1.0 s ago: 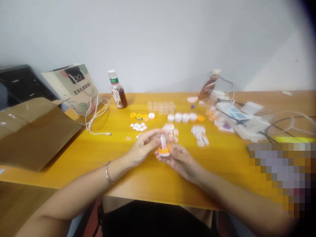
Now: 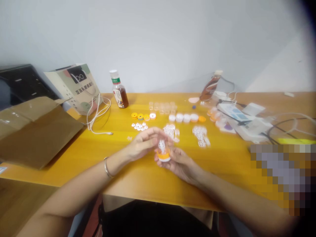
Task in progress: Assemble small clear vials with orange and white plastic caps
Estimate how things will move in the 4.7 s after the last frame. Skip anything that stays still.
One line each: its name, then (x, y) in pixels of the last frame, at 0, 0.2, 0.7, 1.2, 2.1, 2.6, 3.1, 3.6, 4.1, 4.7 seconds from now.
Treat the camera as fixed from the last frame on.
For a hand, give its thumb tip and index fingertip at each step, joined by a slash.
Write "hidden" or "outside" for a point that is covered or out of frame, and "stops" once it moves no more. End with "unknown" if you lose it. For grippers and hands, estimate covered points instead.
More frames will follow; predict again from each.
clear vial with orange and white cap: (163, 150) (165, 145) (165, 146) (164, 146) (166, 144) (164, 144) stops
left hand: (160, 139)/(166, 137) (160, 139)/(168, 133) (156, 147)/(167, 142) (160, 147)/(160, 142) (163, 144)/(160, 140) (159, 145)/(166, 140) (160, 146)/(165, 135) (157, 147)/(165, 137) (156, 144)/(162, 136) (162, 148)/(159, 147)
right hand: (170, 150)/(158, 150) (171, 147)/(161, 147) (164, 150)/(158, 141) (163, 152)/(159, 140) (164, 151)/(162, 138) (164, 150)/(158, 141) (165, 151)/(158, 141) (163, 149)/(157, 140) (162, 149)/(157, 142) (164, 151)/(158, 144)

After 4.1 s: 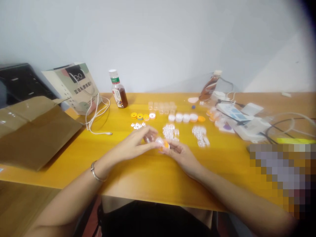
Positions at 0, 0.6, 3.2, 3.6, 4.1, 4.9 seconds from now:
clear vial with orange and white cap: (162, 145) (164, 146) hidden (229, 130) stops
white plastic disc: hidden hidden hidden hidden (135, 126) (161, 154)
left hand: (156, 144)/(162, 136) (163, 148)/(159, 147) (167, 168)/(170, 162) (167, 169)/(169, 163) (132, 124)/(137, 124) (161, 146)/(163, 144)

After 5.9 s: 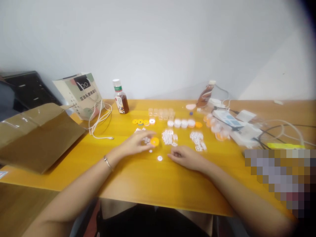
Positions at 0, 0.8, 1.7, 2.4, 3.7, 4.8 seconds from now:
orange plastic disc: (155, 142) (160, 157) stops
tiny clear plastic pin: hidden hidden (131, 141) (163, 151) (162, 155) (161, 154)
left hand: (152, 144)/(154, 132) (135, 135)/(135, 135) (134, 139)/(134, 140) (163, 151)/(162, 151) (161, 157)/(162, 157) (154, 162)/(163, 155)
right hand: (170, 155)/(178, 160) (170, 155)/(178, 160) (169, 155)/(178, 160) (164, 151)/(165, 155) (163, 161)/(162, 155) (164, 160)/(162, 155)

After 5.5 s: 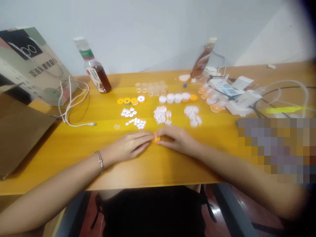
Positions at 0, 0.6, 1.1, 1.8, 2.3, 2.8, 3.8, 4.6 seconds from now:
small white plastic gear: hidden hidden hidden hidden (141, 127) (148, 135) (154, 138) (153, 139)
left hand: (148, 145)/(159, 137) (147, 147)/(158, 137) (146, 147)/(157, 139) (146, 148)/(156, 139) (140, 130)/(143, 127) (148, 134)/(148, 135) (156, 136)/(152, 134) (141, 133)/(142, 134)

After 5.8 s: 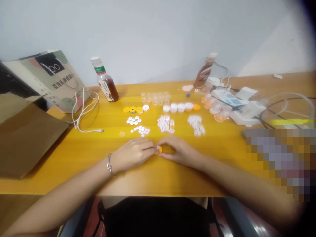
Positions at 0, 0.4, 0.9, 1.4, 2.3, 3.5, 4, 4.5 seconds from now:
left hand: (153, 153)/(157, 151) (158, 151)/(156, 152) (156, 151)/(151, 152) (154, 155)/(154, 153) (154, 150)/(152, 147) unknown
right hand: (160, 154)/(158, 148) (159, 153)/(158, 149) (158, 155)/(159, 153) (157, 156)/(158, 154) (156, 157)/(157, 154) (160, 157)/(155, 147) (159, 156)/(155, 147) (158, 156)/(155, 149)

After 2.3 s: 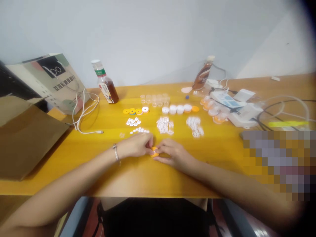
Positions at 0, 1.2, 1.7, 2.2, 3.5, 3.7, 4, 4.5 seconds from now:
orange plastic disc: (155, 152) (153, 151) (155, 151) (155, 152) (159, 146) stops
right hand: (155, 159)/(156, 156) (159, 158)/(154, 148) (158, 157)/(154, 148) (157, 158)/(154, 151) (159, 147)/(157, 143) (159, 147)/(158, 140) (159, 148)/(162, 140) (161, 148)/(163, 139)

